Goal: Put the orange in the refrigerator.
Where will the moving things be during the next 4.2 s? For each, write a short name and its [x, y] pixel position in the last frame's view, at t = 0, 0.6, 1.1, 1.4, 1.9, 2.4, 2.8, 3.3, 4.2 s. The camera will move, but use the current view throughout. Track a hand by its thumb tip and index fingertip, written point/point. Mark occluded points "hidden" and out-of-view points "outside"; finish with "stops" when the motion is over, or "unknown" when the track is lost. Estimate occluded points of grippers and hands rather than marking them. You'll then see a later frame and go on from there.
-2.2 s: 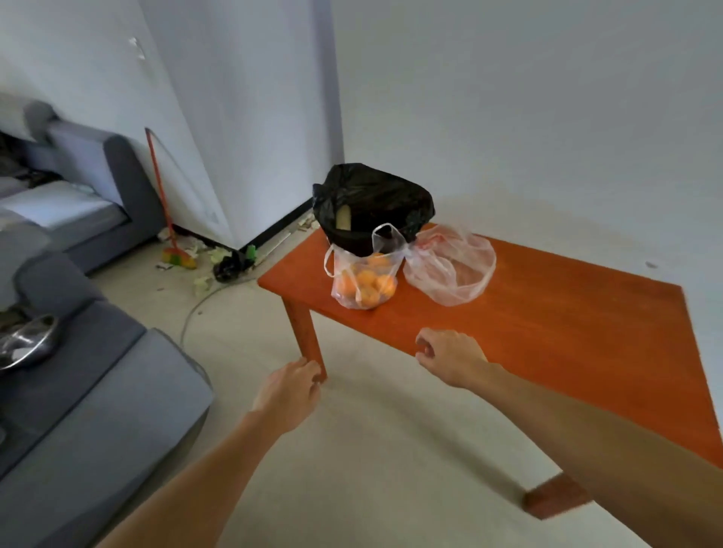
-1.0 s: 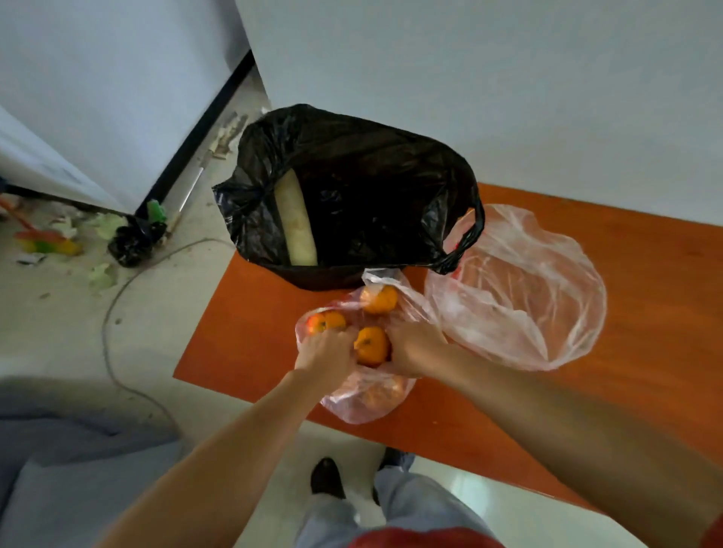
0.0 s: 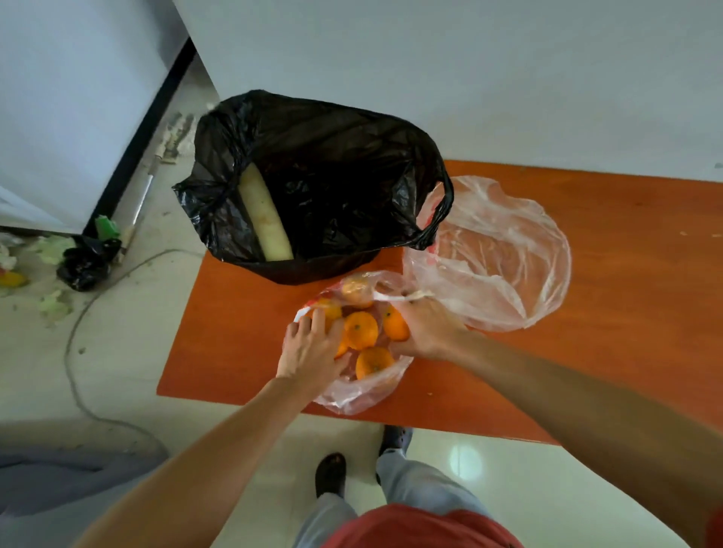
orange: [395, 323] [540, 505] outside hidden hidden hidden hidden hidden hidden
orange: [374, 364] [418, 400] outside outside hidden hidden hidden hidden hidden
small clear plastic bag: [356, 342] [353, 327] stops
left hand: [343, 365]/[334, 332] [431, 433]/[428, 370] outside unknown
right hand: [390, 352]/[380, 298] [507, 486]/[523, 430] outside unknown

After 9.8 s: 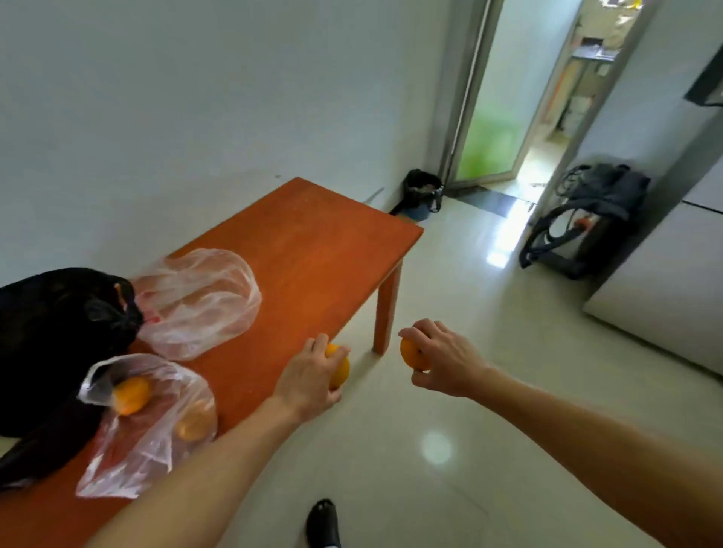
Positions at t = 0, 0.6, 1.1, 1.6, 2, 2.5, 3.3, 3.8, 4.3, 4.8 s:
orange: [336, 366] [577, 284] outside outside outside outside outside outside hidden hidden
orange: [415, 353] [660, 310] outside outside outside outside outside outside hidden hidden
left hand: [339, 398]/[346, 352] [575, 297]/[600, 273] outside outside outside outside outside outside outside outside
right hand: [417, 380]/[403, 337] [654, 322]/[659, 290] outside outside outside outside outside outside outside outside

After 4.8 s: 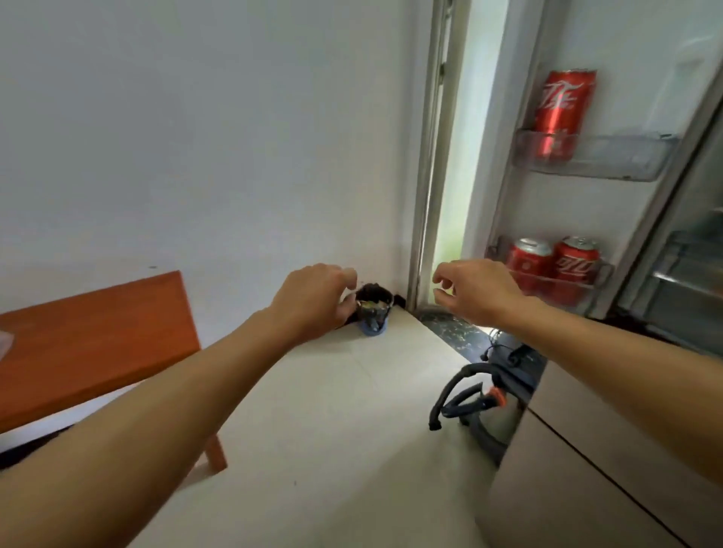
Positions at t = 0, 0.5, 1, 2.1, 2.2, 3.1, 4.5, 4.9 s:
orange: hidden outside outside outside outside outside outside [112, 425]
orange: hidden outside outside outside outside outside outside [23, 397]
left hand: [356, 290]/[354, 282] [30, 381]/[29, 386] outside outside outside outside outside [12, 418]/[44, 385]
right hand: [432, 287]/[432, 281] [124, 339]/[131, 331] outside outside outside outside outside [46, 442]/[80, 397]

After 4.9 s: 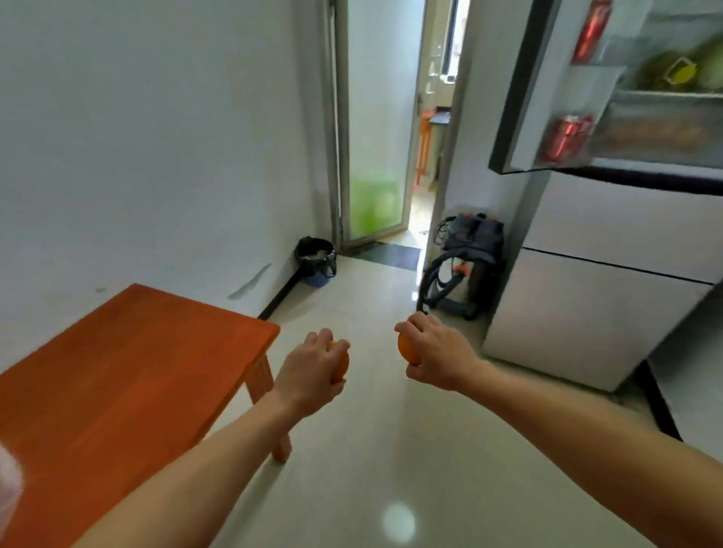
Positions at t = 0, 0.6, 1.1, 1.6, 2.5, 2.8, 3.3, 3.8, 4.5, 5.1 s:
orange: [409, 346] [625, 282] outside outside [674, 138] [674, 144] [701, 125] stops
orange: [338, 363] [553, 264] [663, 205] outside [651, 132] [646, 139] [680, 119] stops
clear refrigerator drawer: [661, 133] [661, 133] [661, 133] [661, 133] [661, 133] [661, 133] [661, 133] [689, 134] [675, 117] [672, 113]
left hand: [347, 382]/[348, 343] [551, 276]/[566, 257] [668, 215]/[683, 194] outside [655, 134]/[658, 128] [645, 140]/[648, 135] [693, 95]/[676, 101] [682, 94]/[652, 112] [664, 88]/[647, 94] [656, 92]/[641, 95]
right hand: [409, 368]/[398, 327] [617, 287]/[625, 260] [714, 234]/outside outside [685, 137]/[679, 131] [683, 143]/[678, 135] [712, 96]/[713, 101] outside [714, 89]/[714, 93] [704, 93]/[708, 96]

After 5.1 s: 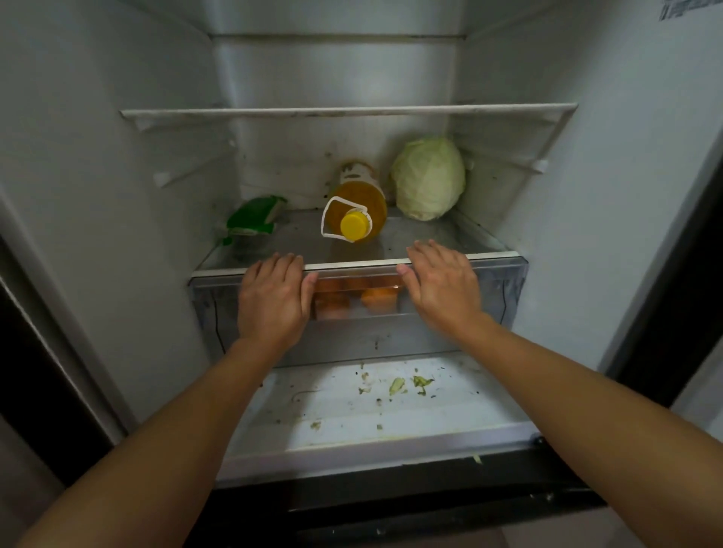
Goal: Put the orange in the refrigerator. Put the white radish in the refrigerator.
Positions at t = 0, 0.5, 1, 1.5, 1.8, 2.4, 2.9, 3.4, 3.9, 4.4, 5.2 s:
clear refrigerator drawer: [361, 313] [356, 351] [356, 351] hidden hidden hidden hidden hidden hidden hidden hidden
left hand: [311, 274]/[298, 268] [258, 416]/[248, 415] outside unknown
right hand: [401, 265]/[414, 256] [370, 375]/[368, 340] outside unknown

